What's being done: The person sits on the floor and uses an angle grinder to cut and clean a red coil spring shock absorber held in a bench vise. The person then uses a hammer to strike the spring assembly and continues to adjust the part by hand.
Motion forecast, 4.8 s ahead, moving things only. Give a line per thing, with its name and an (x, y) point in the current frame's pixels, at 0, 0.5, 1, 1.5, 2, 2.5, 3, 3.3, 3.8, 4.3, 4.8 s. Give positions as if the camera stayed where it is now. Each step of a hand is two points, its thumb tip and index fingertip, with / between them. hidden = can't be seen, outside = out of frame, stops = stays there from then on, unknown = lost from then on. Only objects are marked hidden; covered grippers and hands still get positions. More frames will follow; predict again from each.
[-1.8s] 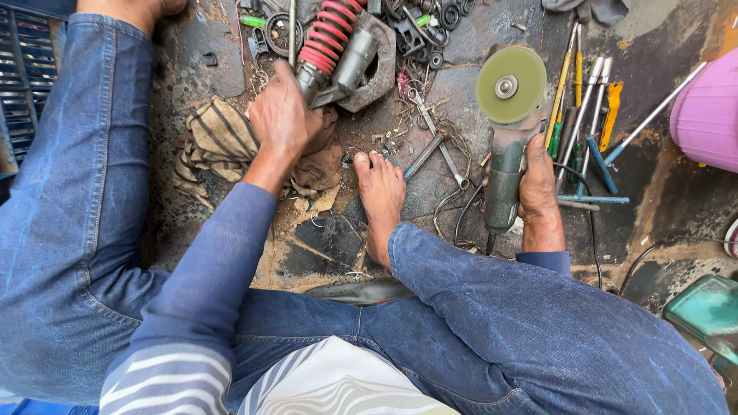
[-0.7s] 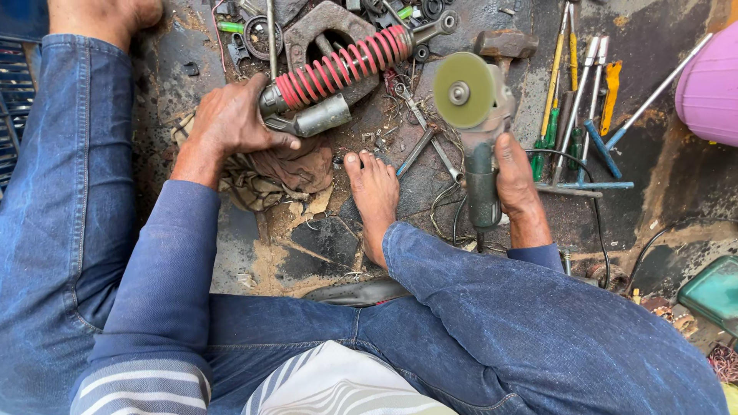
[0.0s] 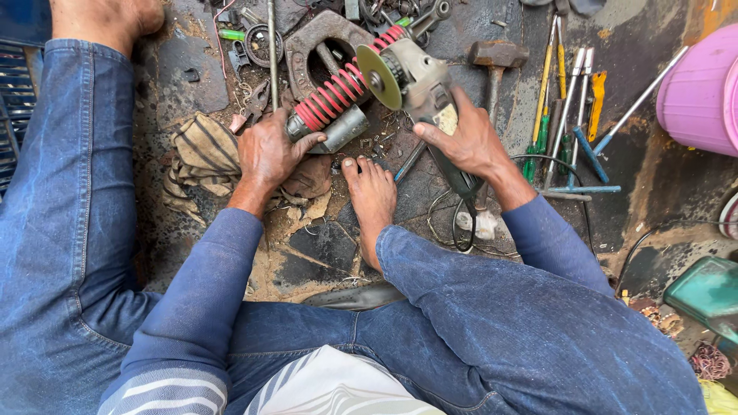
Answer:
red coil spring shock absorber: (344, 88) (337, 92) (331, 96) (331, 93) (334, 86) (329, 67) (337, 63) (334, 59) (325, 44) (309, 50) (311, 54)
angle grinder: (432, 106) (398, 103) (388, 104) (384, 102) (435, 124) (487, 145) (502, 129) (506, 128) (496, 130) (634, 196) (655, 244)
left hand: (326, 140)/(286, 120) (323, 139)/(282, 131) (324, 139)/(284, 126) (325, 136)/(288, 124) (322, 131)/(288, 121) (312, 123)/(283, 117) (311, 127)/(280, 104) (309, 126)/(278, 105) (302, 114)/(268, 90) (280, 118)/(252, 113) (274, 122)/(242, 113)
right hand: (417, 132)/(445, 87) (402, 126)/(436, 81) (402, 123)/(433, 84) (405, 125)/(436, 89) (453, 113)/(469, 87) (500, 138)/(507, 129) (507, 141)/(509, 130) (510, 142)/(511, 133) (523, 139)/(487, 144) (557, 197)/(545, 180) (612, 221)/(601, 222)

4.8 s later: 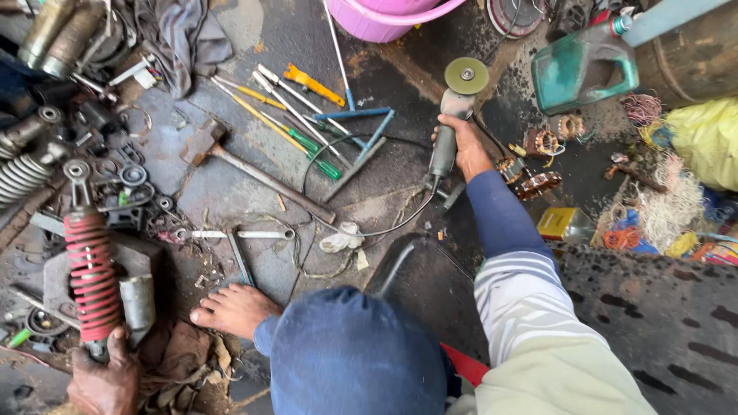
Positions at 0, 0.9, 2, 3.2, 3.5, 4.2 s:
red coil spring shock absorber: (92, 274) (76, 286) (46, 275) outside stops
angle grinder: (451, 121) (392, 114) (285, 200) stops
steel chisel: (241, 259) (241, 259) (166, 215) outside outside outside
left hand: (122, 337)/(99, 353) (109, 338)/(75, 352) (81, 328)/(41, 341) (34, 297)/(14, 292) (31, 296)/(10, 292) (8, 273)/(6, 284)
right hand: (440, 116)/(440, 120) (341, 136)/(352, 107) (170, 207)/(164, 198) outside outside (53, 215)/(46, 177)

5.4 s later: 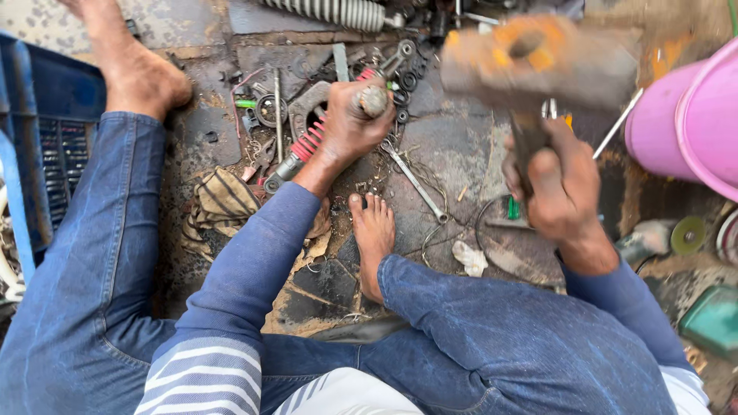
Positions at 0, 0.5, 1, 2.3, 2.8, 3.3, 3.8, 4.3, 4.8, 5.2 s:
red coil spring shock absorber: (318, 129) (318, 129) (318, 129) (318, 129) (318, 129) (318, 129) (318, 129) (318, 129) (358, 73) (360, 83)
rusty sledge hammer: (532, 129) (584, 116) (492, 115) (435, 132) (473, 152) (478, 169) (503, 162) stops
steel chisel: (370, 103) (372, 99) (364, 81) (367, 96) (311, 61) (398, 181) (443, 171) (413, 167) stops
left hand: (394, 98)/(376, 107) (387, 103)/(375, 109) (382, 85)/(370, 100) (380, 90)/(370, 97) (348, 58)/(333, 75) (415, 177)/(407, 183) (456, 157)/(444, 143) (396, 141)/(365, 116) (363, 159)/(311, 148) (347, 162)/(309, 158)
right hand: (534, 154)/(512, 149) (588, 141)/(554, 139) (503, 128)/(500, 137) (458, 140)/(469, 149) (489, 145)/(467, 167) (471, 162)/(471, 179) (487, 169)/(490, 182) stops

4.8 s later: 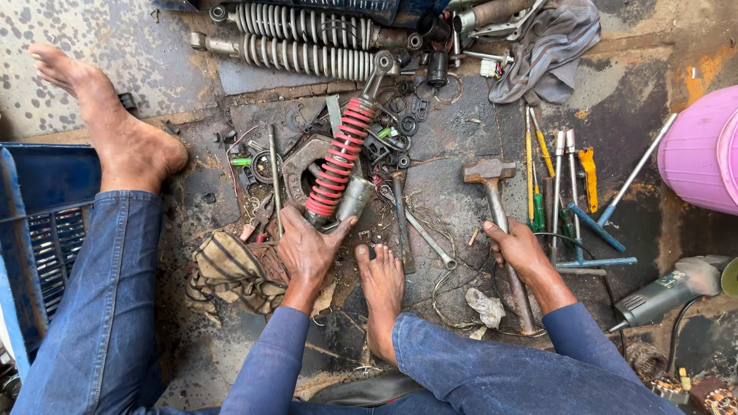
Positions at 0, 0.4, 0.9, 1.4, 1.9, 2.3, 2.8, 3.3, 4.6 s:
red coil spring shock absorber: (341, 158) (343, 164) (328, 141) (305, 115) (309, 119) (344, 125) (337, 146) (332, 147) (333, 163)
left hand: (352, 221)/(297, 210) (336, 222)/(296, 218) (248, 199)/(294, 205) (250, 182)/(272, 188) (283, 199)/(267, 187) (286, 206)/(279, 198) (261, 209)/(265, 191) (264, 216)/(265, 194) (256, 221)/(257, 195)

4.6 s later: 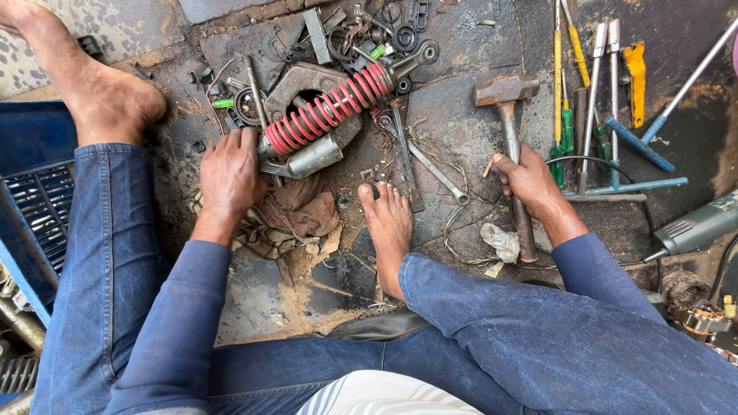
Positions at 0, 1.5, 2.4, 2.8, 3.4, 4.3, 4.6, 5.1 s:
red coil spring shock absorber: (329, 110) (327, 107) (329, 104) (329, 97) (308, 78) (318, 69) (322, 74) (331, 85)
rusty sledge hammer: (512, 148) (511, 145) (508, 145) (495, 147) (484, 123) stops
left hand: (252, 170)/(248, 142) (266, 166)/(256, 139) (264, 169)/(256, 136) (270, 166)/(261, 132) (273, 152)/(274, 136) (296, 147)/(263, 130) (299, 154)/(266, 133) (279, 159)/(262, 134)
right hand: (495, 158)/(501, 162) (495, 157)/(500, 162) (492, 156)/(498, 159) (479, 165)/(489, 164) (425, 171)/(442, 159) (357, 279)/(343, 242) (361, 239)/(345, 205) (372, 223)/(367, 199)

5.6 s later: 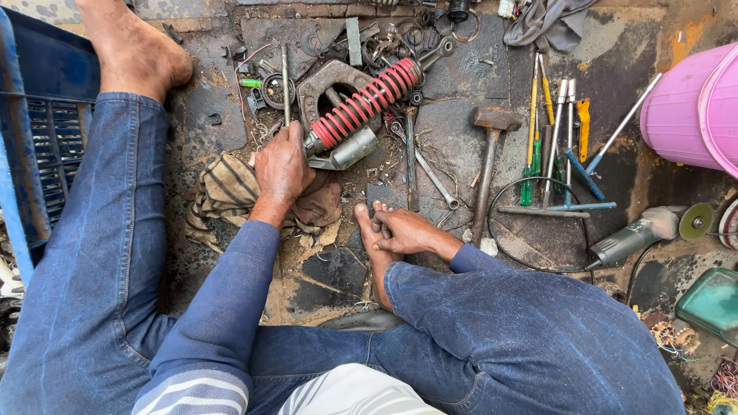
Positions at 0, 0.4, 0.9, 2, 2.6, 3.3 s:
steel chisel: (412, 159) (412, 159) (412, 159) (415, 155) (422, 156) (431, 99)
right hand: (376, 251)/(380, 227) (375, 251)/(381, 230) (376, 251)/(379, 227) (415, 167)/(430, 157) (418, 156)/(423, 162) (418, 103)/(418, 86)

